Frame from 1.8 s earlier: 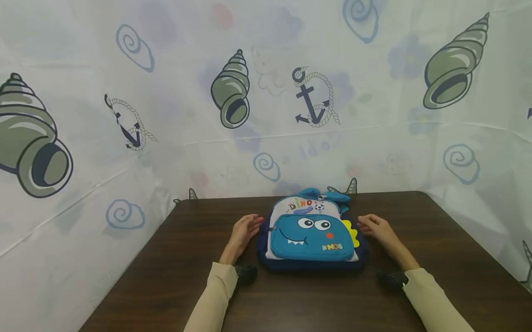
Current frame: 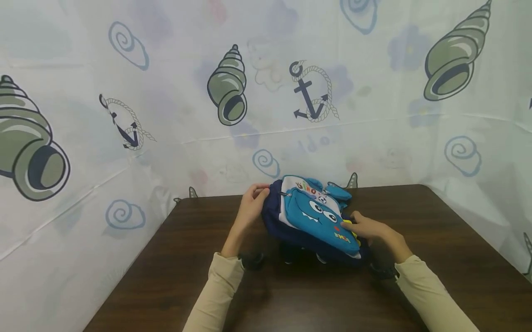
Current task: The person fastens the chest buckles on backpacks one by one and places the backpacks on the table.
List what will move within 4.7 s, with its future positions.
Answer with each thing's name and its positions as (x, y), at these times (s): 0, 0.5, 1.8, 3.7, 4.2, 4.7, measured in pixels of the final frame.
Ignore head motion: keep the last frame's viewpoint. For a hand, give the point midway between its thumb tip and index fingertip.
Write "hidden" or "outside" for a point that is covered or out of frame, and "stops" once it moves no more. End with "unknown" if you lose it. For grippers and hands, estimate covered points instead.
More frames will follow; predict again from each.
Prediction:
blue dinosaur backpack: (315, 219) (315, 217) (310, 216) (321, 217) (322, 218) (337, 217)
left hand: (262, 188) (266, 182) (283, 173) (317, 176) (321, 179) (350, 207)
right hand: (339, 222) (338, 224) (324, 232) (320, 247) unknown

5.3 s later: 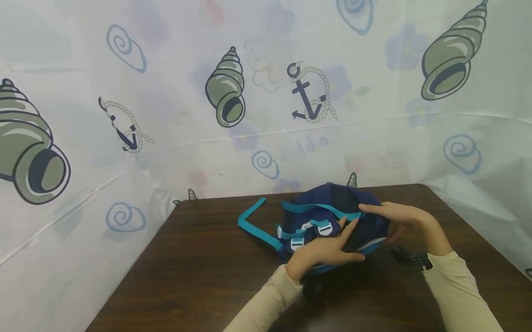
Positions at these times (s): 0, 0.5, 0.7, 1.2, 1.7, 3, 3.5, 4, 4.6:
blue dinosaur backpack: (332, 226) (326, 232) (324, 233) stops
left hand: (354, 236) (349, 261) (338, 259) (277, 241) (282, 237) (282, 195) (292, 205) (301, 211) (303, 212)
right hand: (357, 213) (343, 213) (311, 226) (304, 242) (304, 239) (324, 205) (323, 205) (321, 209) (319, 212)

